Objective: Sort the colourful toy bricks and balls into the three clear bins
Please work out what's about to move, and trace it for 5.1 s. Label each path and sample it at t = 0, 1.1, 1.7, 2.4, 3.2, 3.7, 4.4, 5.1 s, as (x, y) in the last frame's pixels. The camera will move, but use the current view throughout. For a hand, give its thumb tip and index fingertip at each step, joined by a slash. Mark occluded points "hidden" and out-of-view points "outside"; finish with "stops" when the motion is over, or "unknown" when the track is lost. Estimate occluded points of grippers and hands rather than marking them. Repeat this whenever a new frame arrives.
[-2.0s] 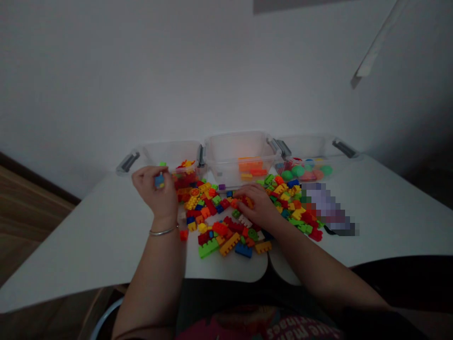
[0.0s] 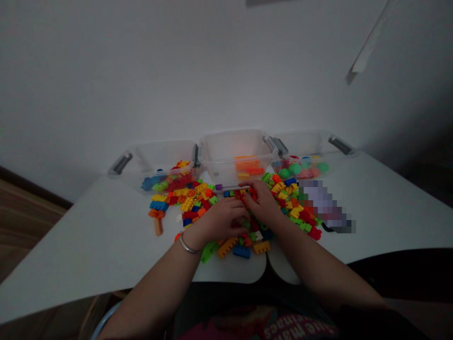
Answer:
small green toy piece: hidden hidden hidden hidden hidden hidden (225, 200) (147, 167)
left hand: (248, 231)/(248, 223) (166, 172)/(169, 167) (173, 173)/(167, 160) (200, 183)/(204, 171) (223, 199)/(227, 198) (224, 199)/(227, 198) (230, 204)/(231, 201) (145, 169)/(143, 162)
right hand: (248, 194)/(240, 186) (244, 198)/(236, 193) (251, 193)/(243, 192) (248, 215)/(253, 211) (250, 214)/(246, 210) (240, 211)/(242, 209) (232, 205)/(231, 206) (244, 195)/(239, 192)

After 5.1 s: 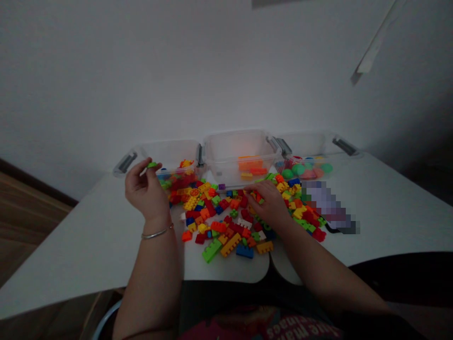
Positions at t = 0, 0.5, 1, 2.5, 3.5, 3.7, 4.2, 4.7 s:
small green toy piece: (153, 165) (159, 175) hidden hidden hidden hidden hidden hidden
small green toy piece: hidden hidden hidden hidden (232, 200) (219, 186) (184, 165) (170, 163)
left hand: (151, 167)/(148, 161) (166, 169)/(167, 162) (174, 171)/(174, 164) (217, 191)/(222, 189) (231, 203)/(233, 198) (221, 190)/(222, 185) (184, 168)/(181, 164) (173, 162)/(174, 159)
right hand: (248, 194)/(243, 192) (248, 194)/(244, 191) (257, 188)/(249, 186) (275, 211)/(270, 209) (248, 211)/(242, 203) (268, 215)/(262, 210) (270, 228)/(268, 222) (271, 228)/(267, 224)

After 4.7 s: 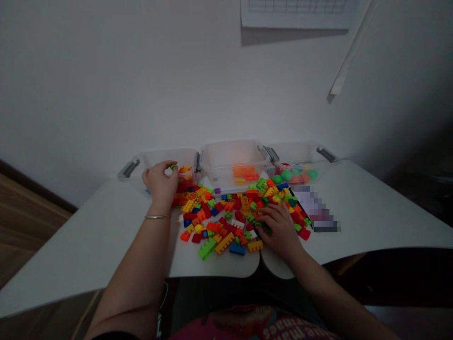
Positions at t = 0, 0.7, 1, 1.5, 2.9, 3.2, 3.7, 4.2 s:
left hand: (174, 167)/(175, 164) (175, 171)/(177, 173) (177, 170)/(178, 168) (244, 207)/(245, 203) (175, 165)/(172, 156) (165, 170)/(166, 167) (167, 174)/(171, 176) (177, 180)/(176, 169)

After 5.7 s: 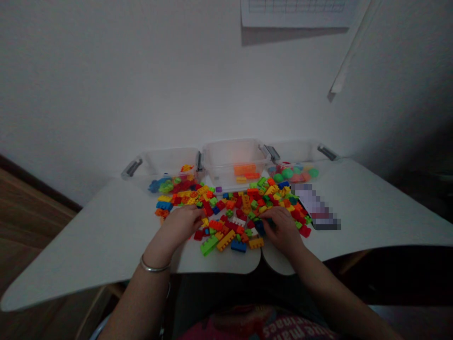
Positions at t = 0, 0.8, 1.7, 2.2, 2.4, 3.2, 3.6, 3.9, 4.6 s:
round yellow brick: hidden (237, 205) (303, 152) (301, 160) (301, 163) (297, 176) stops
dark blue brick: (239, 246) (239, 246) (239, 246) (239, 246) (239, 246) (239, 246) (239, 246) (233, 242) (233, 239)
left hand: (200, 221)/(201, 225) (233, 209)/(233, 205) (202, 199)/(205, 193) (204, 201)/(207, 198) (203, 202)/(207, 198) (199, 201)/(203, 198) (200, 202)/(204, 199) (201, 202)/(205, 199) (225, 238)/(226, 210)
right hand: (266, 220)/(261, 219) (252, 216)/(247, 206) (304, 154)/(304, 151) (301, 163)/(295, 164) (302, 163)/(296, 162) (253, 213)/(249, 211) (244, 253)/(234, 226) (238, 240)/(231, 221) (234, 243)/(230, 223)

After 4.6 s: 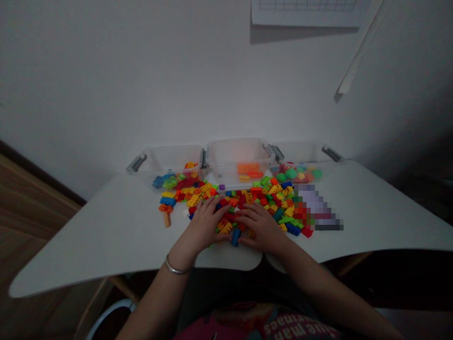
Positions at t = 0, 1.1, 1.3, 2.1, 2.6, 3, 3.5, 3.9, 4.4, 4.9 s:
small green toy piece: hidden hidden hidden hidden (240, 219) (244, 217) (215, 188) hidden hidden hidden
dark blue brick: (236, 236) (234, 225) (233, 226) stops
left hand: (228, 235)/(230, 207) (234, 232)/(233, 206) (235, 235)/(233, 205) (229, 225)/(235, 209) (230, 222)/(236, 206) (239, 219)/(241, 214) (216, 194)/(214, 195) (180, 164)/(185, 162) (195, 175)/(194, 166) (202, 183)/(197, 164)
right hand: (238, 240)/(234, 220) (240, 224)/(235, 218) (240, 222)/(235, 218) (238, 223)/(232, 217) (240, 221)/(238, 216) (242, 220)/(244, 215) (247, 220)/(244, 215) stops

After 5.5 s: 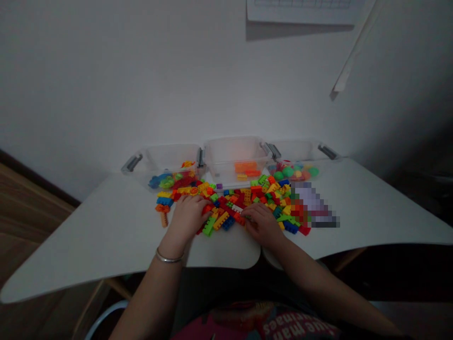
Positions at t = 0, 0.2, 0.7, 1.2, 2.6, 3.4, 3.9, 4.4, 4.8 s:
bright orange brick: (207, 208) (208, 208) (227, 200) (244, 212) (254, 160) (250, 166) stops
short amber brick: hidden hidden hidden hidden (246, 194) (246, 194) (246, 194) (247, 194) (261, 181)
left hand: (210, 211)/(211, 206) (210, 210)/(211, 206) (227, 203)/(227, 197) (238, 211)/(238, 207) (226, 205)/(228, 206) stops
right hand: (247, 219)/(241, 219) (247, 219)/(241, 219) (245, 218)/(241, 213) (245, 218)/(245, 212) (257, 156)/(252, 158) (255, 165)/(249, 162) (247, 199)/(244, 189) (246, 199)/(244, 187) (256, 186)/(258, 175)

